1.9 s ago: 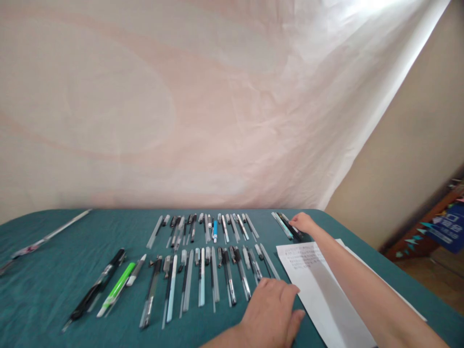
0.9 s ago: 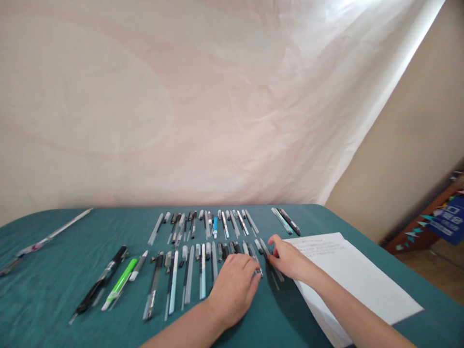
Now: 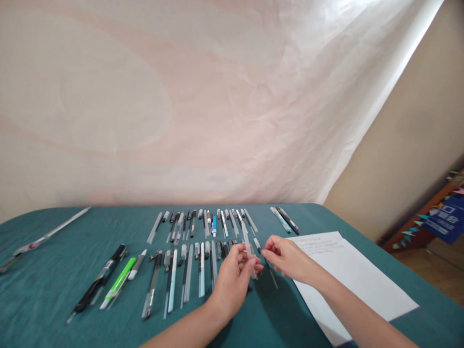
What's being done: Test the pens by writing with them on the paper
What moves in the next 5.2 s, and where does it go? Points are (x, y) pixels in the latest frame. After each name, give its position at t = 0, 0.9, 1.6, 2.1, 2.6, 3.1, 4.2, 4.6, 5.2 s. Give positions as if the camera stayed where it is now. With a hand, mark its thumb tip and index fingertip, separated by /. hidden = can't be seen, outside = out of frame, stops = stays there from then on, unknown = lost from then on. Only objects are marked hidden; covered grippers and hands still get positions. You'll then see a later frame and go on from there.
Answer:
frosted clear pen barrel: (249, 250) (222, 237) (220, 241) (229, 245) (228, 244) (231, 243) (234, 247) stops
thin black ink refill: (270, 271) (268, 249) (268, 248) (263, 249) (255, 242) hidden hidden hidden hidden
left hand: (256, 259)/(253, 250) (235, 239)/(239, 243) (233, 239)/(236, 240) (243, 244)/(247, 245) (238, 243)/(242, 241) (239, 244)/(241, 239) (245, 248)/(246, 244) stops
right hand: (263, 252)/(267, 255) (276, 255)/(273, 257) (279, 250)/(274, 255) (270, 250)/(263, 251) (265, 245)/(264, 246) (263, 252)/(262, 253) (265, 252)/(263, 252) (262, 252)/(259, 249) (261, 245)/(261, 259)

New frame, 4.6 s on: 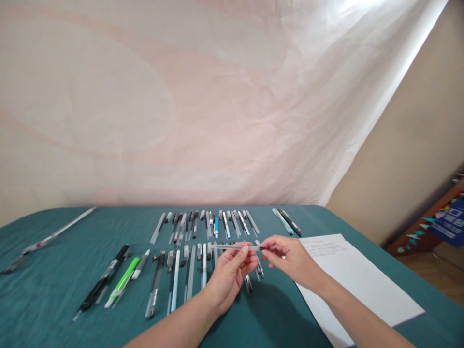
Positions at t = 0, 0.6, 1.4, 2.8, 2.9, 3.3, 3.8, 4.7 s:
left hand: (247, 249)/(249, 245) (248, 250)/(250, 246) (247, 249)/(249, 245) (248, 249)/(249, 246) (249, 250)/(250, 247) (249, 249)/(250, 247) (250, 249)/(251, 248) (252, 249)/(257, 255)
right hand: (265, 253)/(261, 250) (263, 246)/(264, 260) (263, 251)/(262, 253) (260, 252)/(262, 259) (261, 250)/(264, 263) (263, 251)/(264, 256) (263, 246)/(263, 263) (266, 245)/(262, 261)

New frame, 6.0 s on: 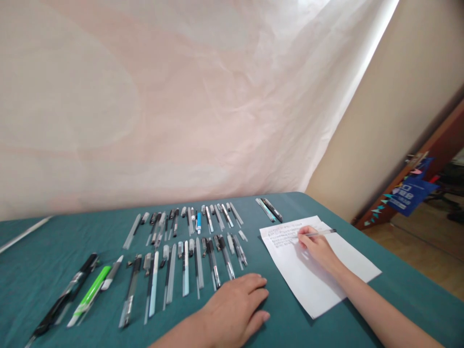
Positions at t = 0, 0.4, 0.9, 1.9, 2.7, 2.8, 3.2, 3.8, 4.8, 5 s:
frosted clear pen barrel: (318, 233) (316, 233) (315, 235) (299, 238) (243, 242) (244, 244) (234, 267) (239, 265) (230, 278) (230, 280)
frosted pen cap: (243, 236) (243, 236) (243, 236) (243, 236) (243, 236) (241, 234) (231, 246) (222, 243) (226, 247) (226, 247)
left hand: (268, 319)/(275, 298) (264, 306)/(267, 285) (265, 306)/(267, 284) (258, 294)/(263, 283) (246, 276)/(253, 270) (237, 261)/(242, 253) (229, 248)/(230, 245) (218, 238)/(219, 239) (222, 242)/(222, 246) (221, 242)/(222, 246)
right hand: (300, 236)/(301, 239) (300, 237)/(302, 243) (301, 238)/(302, 243) (290, 232)/(284, 231) (247, 238)/(242, 232) (245, 238)/(243, 231) (237, 252)/(234, 246) (244, 252)/(239, 251) (237, 262)/(229, 257) (237, 263)/(228, 258)

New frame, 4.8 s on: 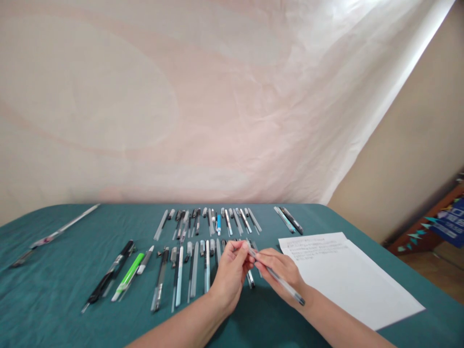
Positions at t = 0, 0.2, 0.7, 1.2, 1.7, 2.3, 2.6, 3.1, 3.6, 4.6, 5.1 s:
frosted clear pen barrel: (276, 276) (277, 278) (276, 277) (271, 235) (298, 210) (304, 221) stops
frosted pen cap: (250, 249) (251, 250) (251, 249) (233, 233) (281, 197) (291, 211) stops
clear pen barrel: (260, 256) (260, 256) (260, 256) (260, 256) (260, 256) (260, 256) (260, 256) (260, 256) (260, 256) (250, 247) (245, 249)
thin black ink refill: hidden hidden hidden (258, 264) (258, 264) (258, 264) (258, 264) (258, 264) (258, 264) (258, 264) (259, 253)
left hand: (247, 244)/(247, 248) (247, 244)/(247, 249) (247, 243)/(247, 246) (227, 230)/(225, 231) (248, 246)/(244, 237) (253, 257)/(256, 248) (252, 256)/(256, 250) (240, 251)/(246, 245) (244, 257)/(253, 255) (244, 240)/(247, 242) (241, 240)/(244, 240)
right hand: (261, 266)/(254, 260) (262, 267)/(254, 261) (259, 265)/(252, 258) (272, 243)/(268, 242) (305, 221)/(303, 223) (309, 227)/(309, 231) (309, 228)/(307, 230) (296, 221)/(293, 219) (260, 255)/(259, 243) (256, 254)/(256, 256) (268, 264)/(263, 256)

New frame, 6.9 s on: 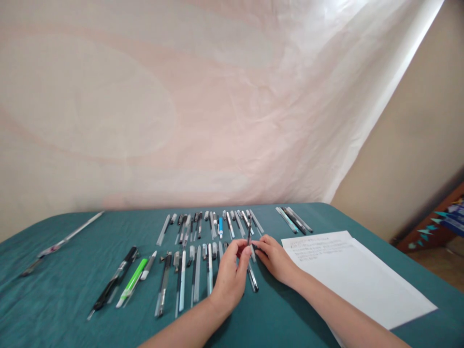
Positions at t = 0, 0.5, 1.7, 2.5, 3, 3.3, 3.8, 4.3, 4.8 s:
clear pen barrel: (247, 246) (250, 248) (254, 256) (255, 260) (246, 246) (246, 245) (247, 247) (252, 253) (257, 255)
thin black ink refill: (249, 231) (252, 234) (264, 242) (268, 249) (247, 231) (247, 232) (249, 234) (258, 239) (265, 242)
clear pen cap: (256, 244) (256, 244) (256, 244) (256, 244) (256, 244) (256, 245) (256, 246) (281, 221) (284, 220)
left hand: (249, 249)/(252, 245) (251, 251)/(253, 248) (257, 258)/(259, 255) (259, 261)/(262, 259) (248, 250)/(250, 245) (247, 249)/(250, 244) (249, 250)/(251, 247) (254, 255)/(256, 253) (257, 260)/(258, 256)
right hand: (258, 251)/(252, 248) (257, 251)/(251, 248) (287, 227)/(282, 225) (286, 235)/(277, 234) (264, 249)/(254, 248) (261, 257)/(247, 252) (259, 254)/(261, 254) (284, 223)/(278, 217) (289, 221)/(283, 216)

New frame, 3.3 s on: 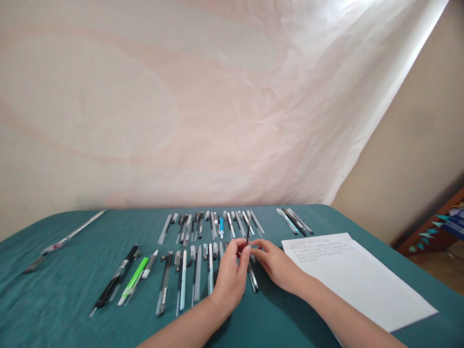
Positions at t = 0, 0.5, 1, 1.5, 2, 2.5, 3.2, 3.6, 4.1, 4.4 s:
clear pen barrel: (247, 246) (248, 247) (253, 253) (258, 256) (258, 256) (258, 256) (260, 269) stops
thin black ink refill: (249, 232) (250, 234) (259, 239) (266, 243) hidden hidden hidden hidden hidden hidden
clear pen cap: (257, 247) (257, 247) (282, 222) (286, 221) (269, 236) (268, 237) (269, 244) (269, 243) (268, 238) (267, 237)
left hand: (248, 249)/(251, 245) (250, 250)/(252, 247) (255, 255)/(256, 253) (258, 260)/(259, 256) (258, 260)/(259, 259) (258, 260)/(262, 260) (267, 260)/(269, 264) (265, 258)/(269, 265) stops
right hand: (261, 258)/(247, 252) (260, 254)/(261, 255) (286, 224)/(280, 218) (290, 222)/(284, 217) (274, 238)/(269, 236) (270, 239)/(269, 239) (274, 234)/(269, 232) (276, 231)/(269, 232) (277, 229)/(267, 231) (275, 232)/(267, 232)

